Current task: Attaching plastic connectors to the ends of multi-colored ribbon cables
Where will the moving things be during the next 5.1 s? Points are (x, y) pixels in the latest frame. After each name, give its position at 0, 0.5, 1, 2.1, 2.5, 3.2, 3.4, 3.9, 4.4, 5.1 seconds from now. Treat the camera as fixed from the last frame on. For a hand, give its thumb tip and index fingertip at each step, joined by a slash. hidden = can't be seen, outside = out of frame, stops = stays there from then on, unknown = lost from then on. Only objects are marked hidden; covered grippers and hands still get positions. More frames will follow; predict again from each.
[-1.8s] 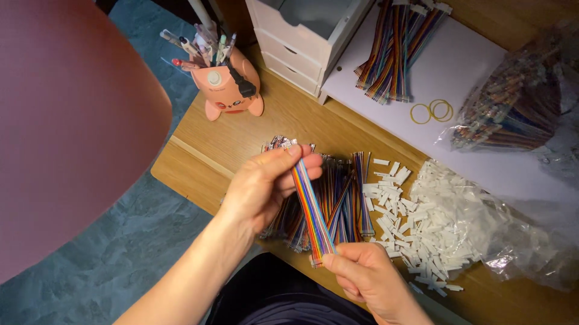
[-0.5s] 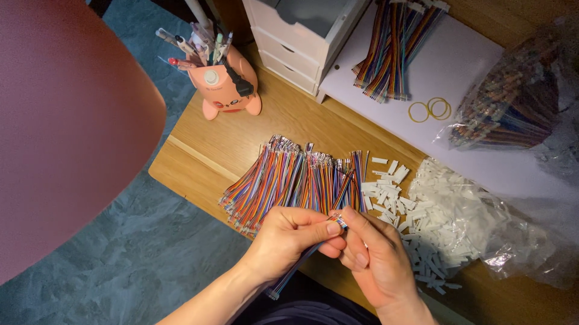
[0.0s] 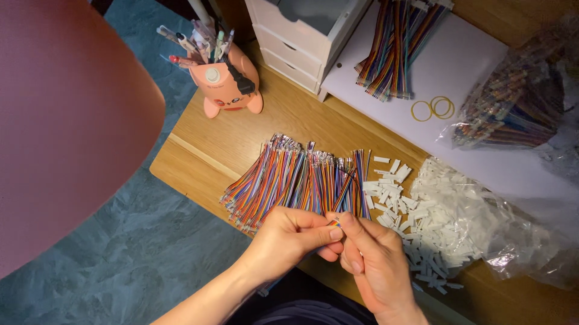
rainbow ribbon cable: (300, 256) (294, 254) (297, 260) (291, 262) (287, 263) (285, 261) (282, 259) (284, 253) (283, 257) (279, 233)
white plastic connector: hidden (355, 222) (347, 241) (349, 246) (348, 253) (344, 255) (342, 253) (342, 243) (335, 246) (329, 230)
handful of white plastic connectors: hidden (362, 241) (364, 260) (370, 273) (374, 272) hidden hidden hidden hidden (361, 236)
left hand: (339, 235)/(342, 240) (328, 231)/(333, 238) (337, 252)/(341, 262) (338, 255)/(338, 264) (333, 262)/(330, 271) (332, 265)/(323, 274) (330, 262)/(322, 271) (332, 254)/(325, 263) (329, 252)/(323, 260) (322, 234)/(306, 252)
right hand: (347, 218)/(327, 218) (362, 222)/(340, 205) (346, 231)/(330, 228) (348, 257)/(335, 239) (354, 256)/(339, 246) (351, 255)/(336, 248) (348, 255)/(336, 248) (346, 245)/(336, 238) (338, 244)/(332, 238) (332, 230)/(327, 224)

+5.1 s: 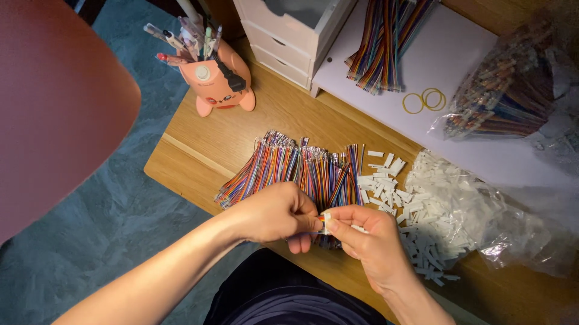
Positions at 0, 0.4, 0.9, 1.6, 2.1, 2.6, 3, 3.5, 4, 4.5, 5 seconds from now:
rainbow ribbon cable: (276, 227) (270, 224) (267, 214) (266, 209) (270, 209) (275, 206) (287, 199) (382, 37) hidden hidden hidden
rainbow ribbon cable: hidden hidden hidden hidden hidden hidden hidden (336, 201) (331, 213) (326, 226) (308, 209)
white plastic connector: (327, 223) (324, 218) (324, 205) (327, 205) (329, 205) (330, 204) (336, 192) hidden hidden hidden hidden
handful of white plastic connectors: (358, 228) (358, 221) (357, 226) (355, 232) (358, 233) (357, 233) hidden hidden hidden (361, 285) hidden
left hand: (319, 227)/(303, 245) (318, 220)/(310, 236) (313, 213)/(294, 219) (312, 213)/(297, 218) (321, 224)/(306, 227) (319, 215)/(306, 218) (302, 200)/(302, 189) (372, 100)/(367, 68) (323, 239)/(307, 249) (312, 230)/(326, 247) (320, 236)/(324, 248)
right hand: (329, 224)/(324, 217) (325, 217)/(321, 211) (326, 207)/(321, 200) (329, 205)/(325, 199) (330, 207)/(327, 201) (332, 206)/(327, 200) (353, 202)/(349, 194) (311, 241)/(335, 245) (323, 247)/(332, 261) (332, 262)/(329, 282) (313, 256)/(323, 277)

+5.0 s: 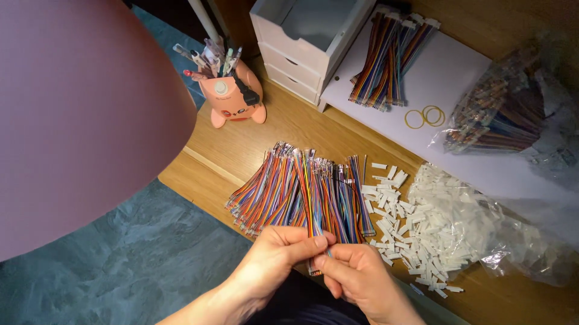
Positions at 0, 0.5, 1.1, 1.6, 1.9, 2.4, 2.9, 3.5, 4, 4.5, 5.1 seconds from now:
rainbow ribbon cable: (312, 215) (304, 218) (307, 257) (304, 260) (298, 260) (298, 261) (288, 258) (287, 267) (278, 261) stops
white plastic connector: hidden hidden hidden hidden hidden hidden (348, 228) (335, 246) stops
handful of white plastic connectors: hidden hidden hidden hidden hidden hidden (350, 245) (352, 242) (356, 264) (356, 265) (364, 249)
left hand: (324, 240)/(328, 251) (301, 176)/(311, 177) (341, 231)/(345, 239) (338, 232)/(342, 238) (336, 234)/(339, 241) (336, 237)/(338, 244) (322, 239)/(328, 246) (327, 257)/(331, 268) (321, 257)/(319, 264) (321, 256)/(316, 266) (323, 256)/(313, 267)
right hand: (316, 261)/(326, 281) (317, 262)/(305, 273) (344, 212)/(329, 214) (346, 211)/(354, 243) (347, 214)/(365, 265) (343, 222)/(324, 223) (343, 234)/(331, 217) (334, 249)/(322, 225) (340, 254)/(328, 242) (342, 251)/(328, 239) (338, 252)/(332, 246)

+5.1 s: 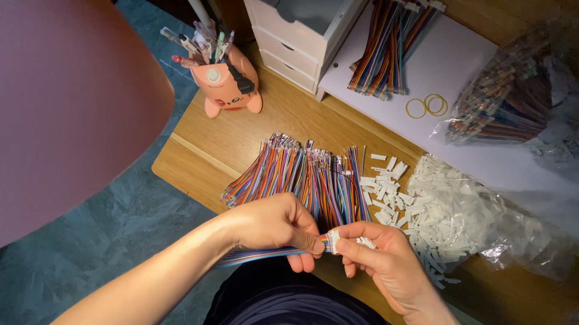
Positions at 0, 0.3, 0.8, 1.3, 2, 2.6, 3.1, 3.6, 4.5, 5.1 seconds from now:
rainbow ribbon cable: (275, 253) (277, 253) (279, 253) (276, 253) (278, 247) (280, 252) (281, 252) (282, 250) (282, 255) (279, 264)
left hand: (323, 251)/(313, 262) (324, 253)/(317, 260) (328, 247)/(320, 259) (324, 248)/(320, 258) (327, 240)/(321, 253) (329, 250)/(323, 259) (329, 248)/(323, 257) (329, 245)/(324, 256) (324, 238)/(323, 255) (317, 248)/(319, 266)

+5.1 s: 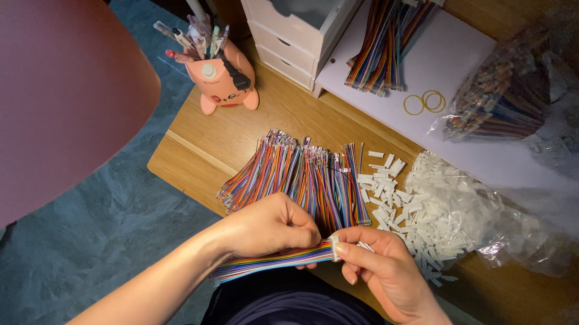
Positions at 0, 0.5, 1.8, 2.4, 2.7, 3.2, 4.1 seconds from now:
rainbow ribbon cable: (276, 261) (283, 259) (281, 246) (280, 239) (329, 155) (383, 38) (383, 38)
white plastic connector: (335, 248) (336, 244) (338, 237) (338, 233) (379, 146) (417, 1) (417, 1)
handful of white plastic connectors: (365, 246) (366, 245) (368, 243) (367, 240) hidden hidden (360, 266)
left hand: (313, 245)/(315, 262) (321, 237)/(300, 249) (330, 242)/(311, 248) (326, 239)/(311, 240) (324, 161)/(315, 172) (334, 183)/(326, 180) (314, 220)/(332, 224)
right hand: (339, 248)/(329, 244) (339, 243)/(332, 239) (340, 239)/(337, 232) (340, 233)/(337, 228) (371, 218)/(364, 213) (329, 245)/(350, 233) (337, 247)/(329, 253)

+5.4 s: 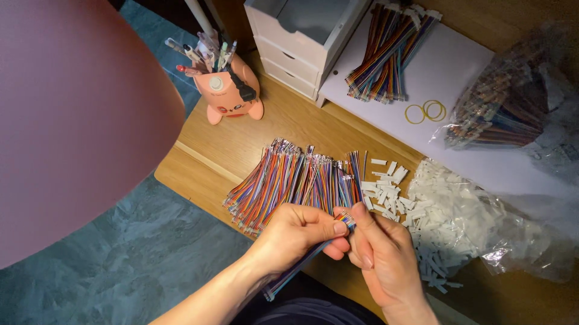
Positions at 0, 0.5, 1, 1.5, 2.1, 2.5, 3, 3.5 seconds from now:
rainbow ribbon cable: (309, 256) (306, 258) (295, 263) (292, 262) (284, 257) (281, 256) (283, 261) (282, 257)
white plastic connector: hidden hidden (342, 231) (343, 245) (341, 250) (340, 250) (333, 250) (332, 250)
handful of white plastic connectors: hidden hidden (349, 223) (352, 245) (353, 248) (355, 250) stops
left hand: (343, 229)/(344, 239) (340, 233)/(345, 236) (332, 247)/(337, 249) (333, 253)/(338, 259) (327, 259)/(323, 264) (328, 256)/(320, 263) (326, 256)/(318, 267) (323, 253)/(309, 270)
right hand: (354, 210)/(338, 222) (357, 213)/(361, 257) (347, 233)/(338, 218) (339, 253)/(332, 243) (347, 252)/(336, 244) (345, 251)/(336, 244) (333, 253)/(331, 246) (332, 251)/(329, 247)

